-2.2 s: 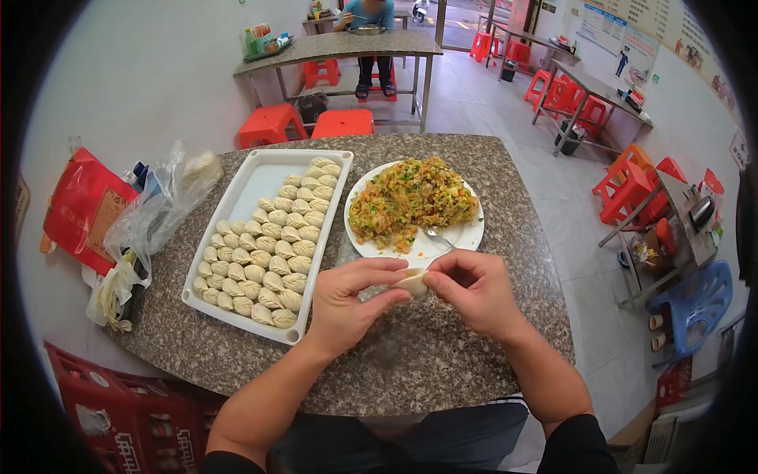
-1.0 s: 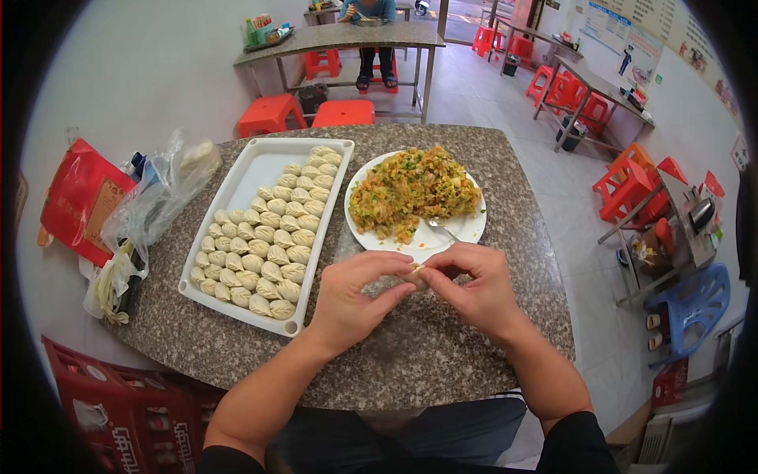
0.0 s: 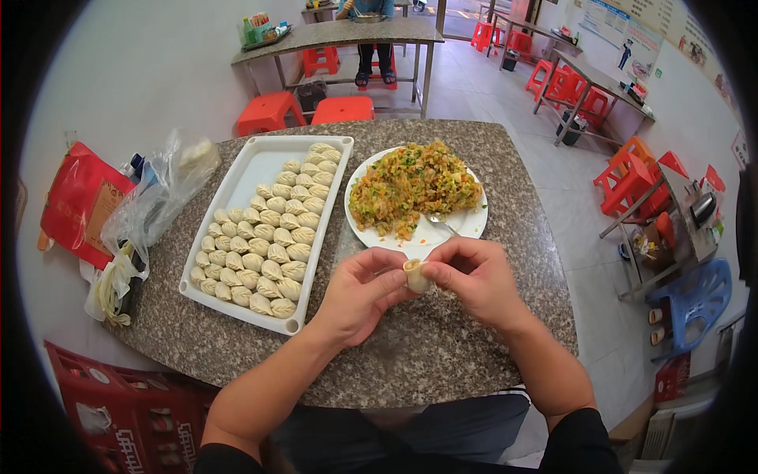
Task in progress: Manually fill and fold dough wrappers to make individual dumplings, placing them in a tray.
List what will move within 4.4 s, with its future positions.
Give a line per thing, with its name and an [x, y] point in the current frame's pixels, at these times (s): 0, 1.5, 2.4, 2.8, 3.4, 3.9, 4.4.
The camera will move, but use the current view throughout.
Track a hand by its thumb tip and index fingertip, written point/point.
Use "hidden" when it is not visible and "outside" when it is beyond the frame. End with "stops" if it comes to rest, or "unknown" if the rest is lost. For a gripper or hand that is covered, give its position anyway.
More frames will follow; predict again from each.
pleated dumpling: [416, 275] [419, 283] [286, 161] [282, 173] [281, 172] hidden hidden
large clear plastic bag: [156, 197] [156, 197] [156, 197] [156, 197] [156, 197] [148, 213] [200, 165]
left hand: [400, 272]/[404, 259] [411, 277]/[412, 268] [412, 270]/[391, 243] [424, 275]/[407, 247] [431, 274]/[413, 243] [430, 283]/[417, 259] [390, 319]/[384, 294]
right hand: [427, 268]/[427, 264] [423, 272]/[422, 267] [283, 167]/[283, 147] [276, 169]/[282, 163] [281, 173]/[282, 166] [164, 194]/[162, 194] [183, 185]/[179, 170]

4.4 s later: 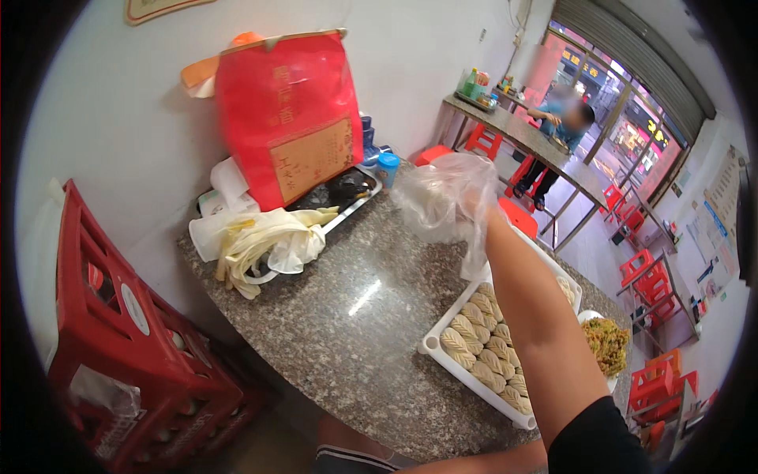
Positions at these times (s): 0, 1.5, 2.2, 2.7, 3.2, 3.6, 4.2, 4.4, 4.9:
large clear plastic bag: [444, 201] [369, 351] outside outside hidden hidden hidden hidden hidden
small clear bag of dough wrappers: hidden [586, 446] [573, 456] stops
left hand: [563, 429]/[572, 412] [243, 355]/[246, 350] outside outside unknown
right hand: [420, 204]/[416, 183] [585, 450]/[589, 432] outside/[296, 470] outside outside outside outside [592, 458]/[598, 449] [584, 451]/[583, 443]

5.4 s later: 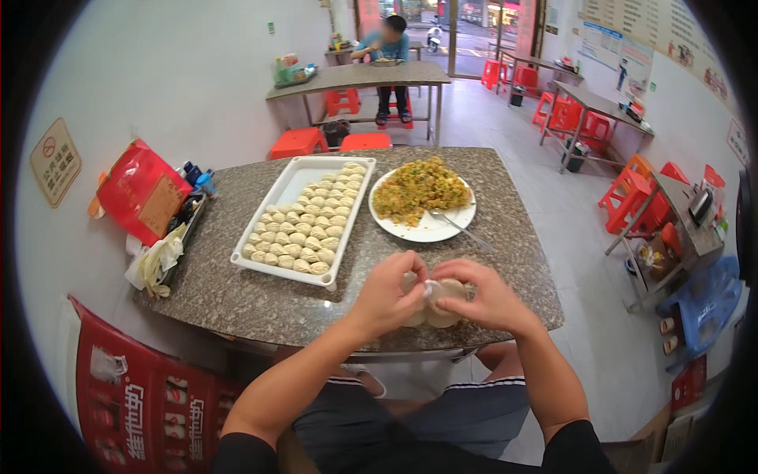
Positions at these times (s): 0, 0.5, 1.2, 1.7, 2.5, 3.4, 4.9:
small clear bag of dough wrappers: [431, 301] [426, 303] [437, 305] [440, 318] [445, 327] [432, 321] [440, 314]
stack of round dough wrappers: [447, 301] [448, 301] [447, 300] [447, 325] [448, 333] [463, 318] [403, 215]
left hand: [418, 288]/[419, 277] [405, 311]/[382, 299] [411, 336]/[420, 279] [420, 331]/[433, 286] [426, 335]/[435, 287] [409, 326]/[418, 298] [318, 225]/[392, 203]
right hand: [442, 294]/[438, 277] [459, 283]/[473, 283] [461, 317]/[437, 301] [462, 345]/[441, 321] [470, 354]/[440, 333] [468, 342]/[455, 301] [386, 250]/[402, 200]

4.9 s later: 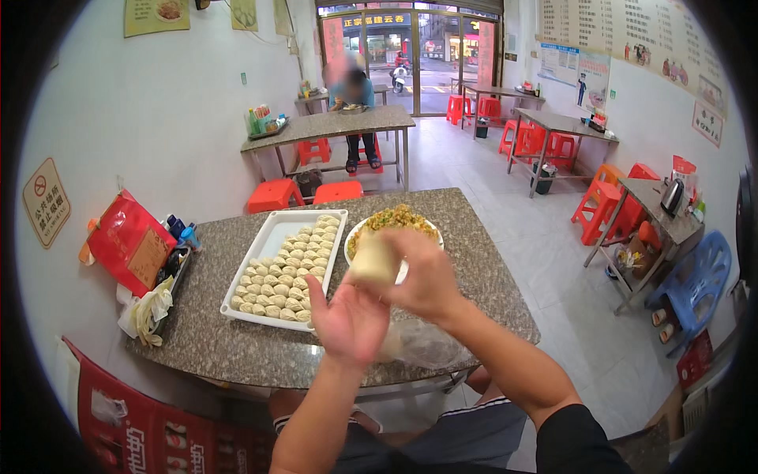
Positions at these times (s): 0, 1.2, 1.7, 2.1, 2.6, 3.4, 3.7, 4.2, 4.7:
stack of round dough wrappers: [374, 262] [361, 277] [373, 286] [391, 270] [407, 284] [363, 291] [365, 292] [362, 290] [360, 304]
left hand: [300, 275]/[365, 251] [310, 271]/[359, 251] [341, 274]/[374, 261] [388, 284]/[377, 257] [410, 305]/[387, 253] [310, 268]/[363, 249] [312, 269]/[365, 253] [307, 274]/[363, 253] [314, 274]/[370, 255]
right hand: [363, 293]/[372, 248] [352, 300]/[370, 252] [367, 312]/[374, 264] [383, 281]/[387, 255] [404, 304]/[402, 271] [355, 305]/[366, 251] [354, 309]/[364, 258] [365, 290]/[374, 246] [363, 305]/[367, 265]

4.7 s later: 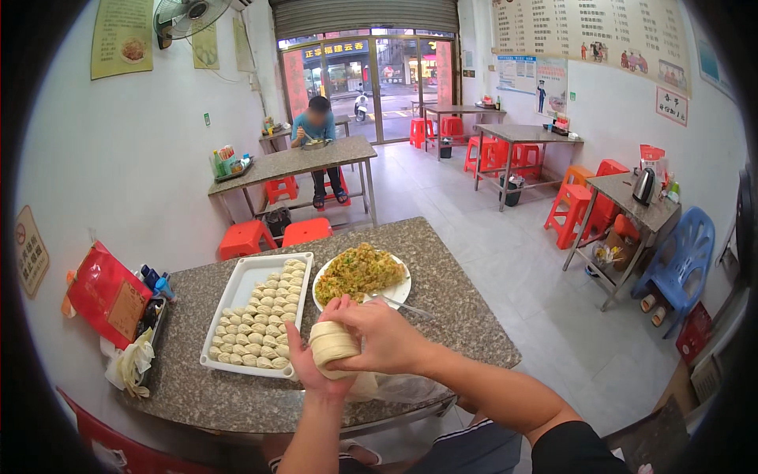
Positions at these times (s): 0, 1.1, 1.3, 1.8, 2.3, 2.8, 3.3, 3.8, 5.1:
stack of round dough wrappers: [334, 348] [385, 325] [389, 333] [372, 292] [348, 340] [345, 344] [361, 336] [380, 335] [382, 335]
left hand: [286, 322]/[339, 300] [388, 346]/[370, 307] [392, 357]/[375, 308] [303, 326]/[354, 298] [292, 326]/[348, 299] [290, 318]/[340, 294] [378, 363]/[355, 312] [395, 359]/[359, 301] [378, 340]/[372, 321]
right hand: [337, 350]/[336, 311] [393, 340]/[390, 293] [395, 363]/[379, 304] [367, 322]/[373, 277] [355, 348]/[353, 305] [350, 358]/[345, 316] [362, 355]/[363, 318] [369, 360]/[369, 307] [377, 351]/[375, 315]

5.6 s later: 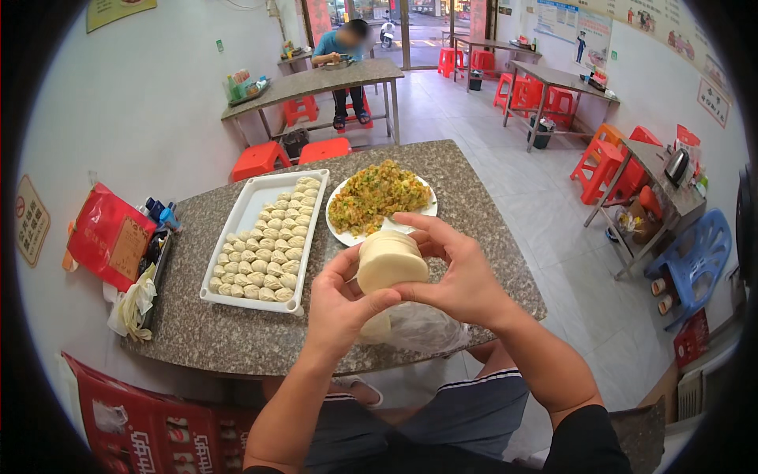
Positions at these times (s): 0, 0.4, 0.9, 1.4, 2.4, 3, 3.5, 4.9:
small clear bag of dough wrappers: [415, 328] [415, 328] [415, 328] [415, 328] [415, 328] [415, 328] [397, 336] [393, 334]
stack of round dough wrappers: [392, 263] [400, 270] [397, 273] [398, 280] [405, 277] [437, 264] [425, 325] [424, 326]
left hand: [394, 284]/[376, 244] [406, 307]/[390, 255] [414, 311]/[392, 258] [415, 317]/[389, 260] [405, 303]/[395, 257] [374, 309]/[360, 263] [392, 348]/[397, 307] [399, 310]/[413, 290]
right hand: [389, 297]/[396, 219] [396, 294]/[392, 237] [386, 300]/[394, 252] [386, 296]/[391, 256] [392, 285]/[395, 252] [430, 273]/[425, 240] [411, 328]/[417, 311] [430, 328]/[428, 317]

